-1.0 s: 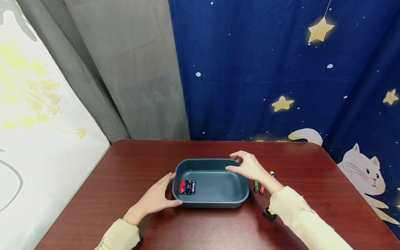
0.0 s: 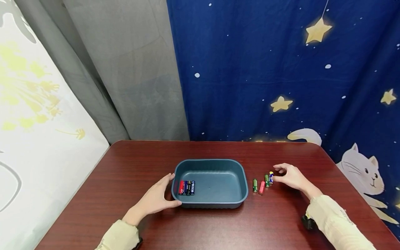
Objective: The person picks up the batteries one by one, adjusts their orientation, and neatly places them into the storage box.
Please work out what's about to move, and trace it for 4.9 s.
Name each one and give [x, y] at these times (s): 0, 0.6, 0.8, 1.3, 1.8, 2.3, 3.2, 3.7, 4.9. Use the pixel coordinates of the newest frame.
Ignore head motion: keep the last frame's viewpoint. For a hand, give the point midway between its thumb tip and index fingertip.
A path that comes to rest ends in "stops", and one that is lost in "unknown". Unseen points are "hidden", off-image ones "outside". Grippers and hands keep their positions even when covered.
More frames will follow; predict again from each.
blue battery with yellow tip: [271, 178] [271, 178] [271, 178] [273, 179] [272, 171] [257, 165] [218, 170] [207, 175] [196, 187]
right hand: [269, 173] [268, 179] [268, 179] [270, 179] [268, 173] [253, 166] [214, 171] [203, 177] [192, 189]

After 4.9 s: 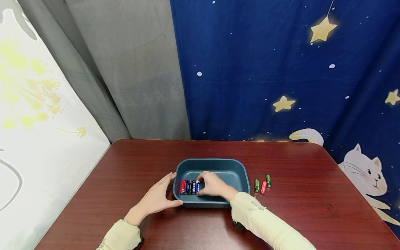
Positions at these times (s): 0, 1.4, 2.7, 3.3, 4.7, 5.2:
green battery: [269, 181] [269, 181] [269, 181] [269, 181] [264, 170] [253, 168]
right hand: [193, 189] [223, 169] [267, 179] [266, 182] [260, 171] [249, 169]

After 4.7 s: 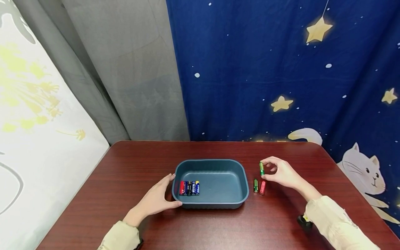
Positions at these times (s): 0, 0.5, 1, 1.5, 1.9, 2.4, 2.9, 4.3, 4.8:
green battery: [262, 169] [251, 167] [236, 170] [221, 175] [211, 178] [204, 183] [201, 187] stops
right hand: [258, 171] [247, 169] [231, 171] [217, 176] [207, 179] [200, 185] [196, 189] [212, 172] [249, 165]

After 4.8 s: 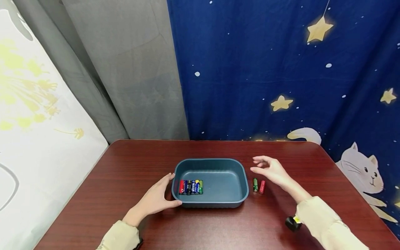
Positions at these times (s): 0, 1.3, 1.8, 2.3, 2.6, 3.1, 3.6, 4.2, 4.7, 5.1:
pinkish-red battery: [262, 187] [262, 186] [263, 186] [261, 183] [260, 177] [252, 170] [237, 170] [220, 174] [209, 181] [207, 184]
right hand: [249, 164] [259, 188] [260, 188] [258, 185] [256, 178] [248, 171] [232, 172] [215, 175] [205, 181] [203, 186]

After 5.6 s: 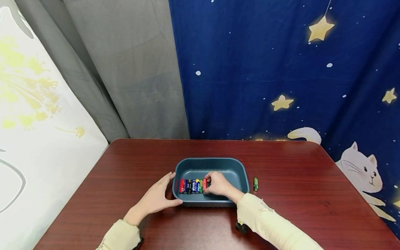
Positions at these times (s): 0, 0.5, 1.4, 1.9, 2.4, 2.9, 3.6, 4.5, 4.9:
green battery: [256, 184] [256, 184] [256, 184] [256, 184] [256, 184] [257, 185] [258, 184] [243, 169] [231, 172]
right hand: [200, 188] [202, 185] [219, 173] [243, 168] [254, 177] [252, 185] [253, 184] [237, 170] [225, 172]

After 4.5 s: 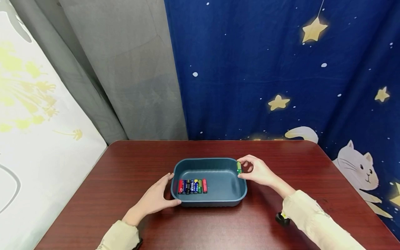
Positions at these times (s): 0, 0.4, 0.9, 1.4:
green battery: [239, 168] [228, 171] [216, 177] [211, 183]
right hand: [234, 170] [223, 172] [211, 178] [206, 183]

